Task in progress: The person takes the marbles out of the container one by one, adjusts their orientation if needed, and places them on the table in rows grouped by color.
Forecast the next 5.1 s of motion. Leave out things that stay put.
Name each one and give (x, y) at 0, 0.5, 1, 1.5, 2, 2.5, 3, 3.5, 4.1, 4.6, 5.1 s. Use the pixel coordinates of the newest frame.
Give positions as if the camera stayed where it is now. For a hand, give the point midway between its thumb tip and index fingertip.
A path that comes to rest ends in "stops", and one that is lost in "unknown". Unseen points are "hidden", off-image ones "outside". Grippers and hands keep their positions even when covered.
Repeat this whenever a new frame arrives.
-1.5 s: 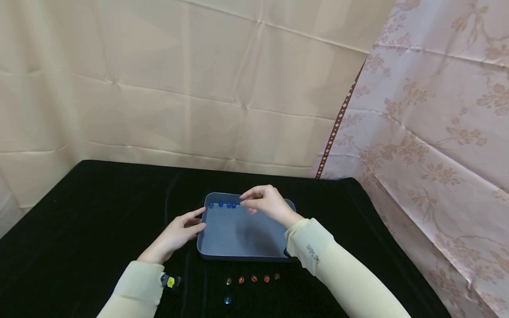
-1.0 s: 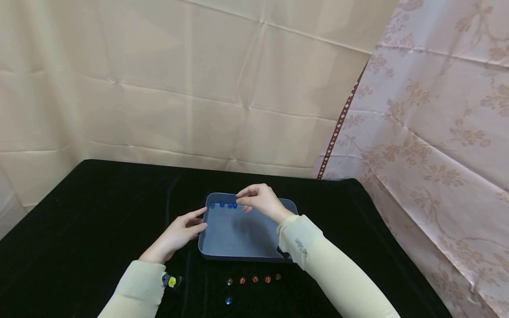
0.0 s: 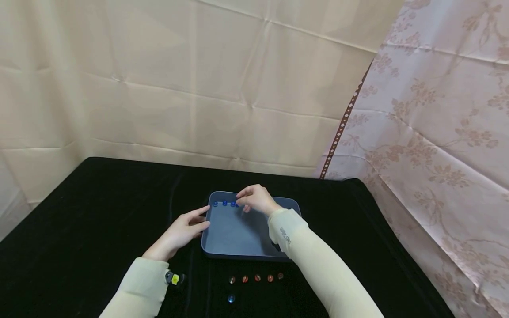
blue glass marble: (236, 205) (236, 205) (236, 204) (236, 205) (236, 205) (236, 206) (240, 205) (244, 202) (246, 204) (249, 212) (250, 223)
right hand: (237, 201) (237, 204) (236, 206) (236, 209) (236, 209) (237, 209) (241, 207) (244, 203) (246, 205) (248, 214) (249, 226)

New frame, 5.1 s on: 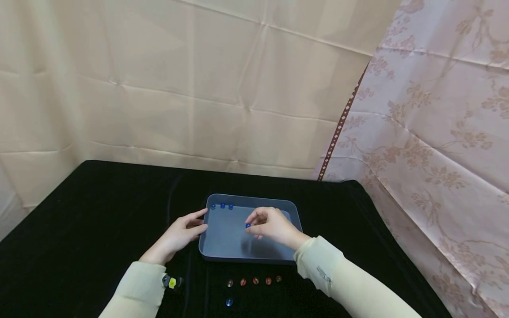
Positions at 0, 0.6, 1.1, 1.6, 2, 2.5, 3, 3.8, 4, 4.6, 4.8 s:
blue glass marble: (248, 225) (247, 241) (247, 256) (245, 277) (245, 289) (247, 293) (246, 297) stops
right hand: (247, 228) (246, 244) (246, 259) (245, 279) (244, 291) (247, 296) (245, 299) (243, 300) (243, 299) (245, 295) (244, 293)

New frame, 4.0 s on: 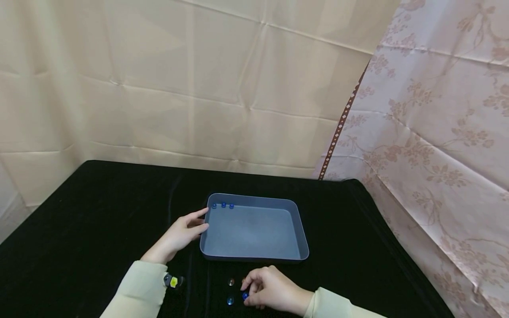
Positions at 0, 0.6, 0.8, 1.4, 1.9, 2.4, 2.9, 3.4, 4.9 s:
right hand: (244, 298) (246, 295) (245, 292) (241, 276) (231, 267) (226, 259) (224, 244) (225, 230) (236, 201)

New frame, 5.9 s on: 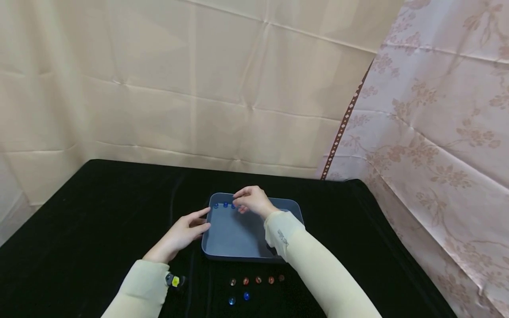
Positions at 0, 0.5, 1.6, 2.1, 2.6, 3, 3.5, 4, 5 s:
right hand: (234, 200) (232, 203) (229, 207) (231, 205) (231, 208) (232, 211) (232, 212) stops

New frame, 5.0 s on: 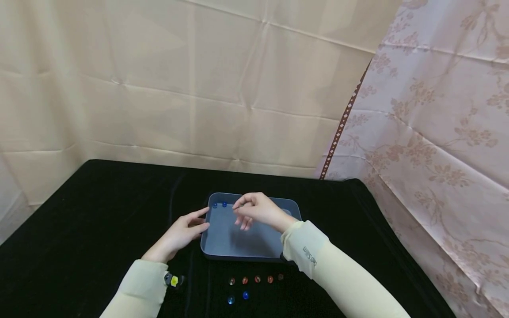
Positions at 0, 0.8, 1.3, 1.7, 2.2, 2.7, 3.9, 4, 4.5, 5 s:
blue glass marble: (236, 208) (242, 232) (250, 246) (257, 257) (261, 275) (262, 286) (260, 291) stops
right hand: (235, 211) (239, 234) (246, 248) (253, 261) (257, 279) (258, 291) (257, 296) (257, 296) (258, 291) (257, 270)

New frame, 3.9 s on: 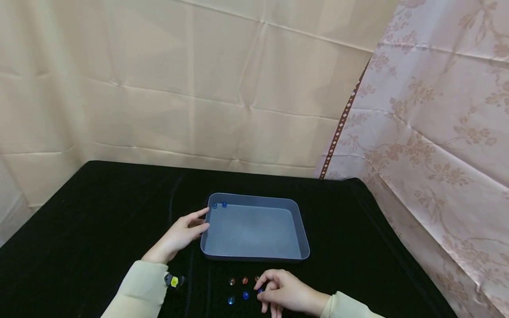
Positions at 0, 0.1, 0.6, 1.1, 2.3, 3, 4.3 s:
right hand: (257, 296) (257, 296) (258, 291) (257, 270) (254, 226) (246, 206) (224, 204)

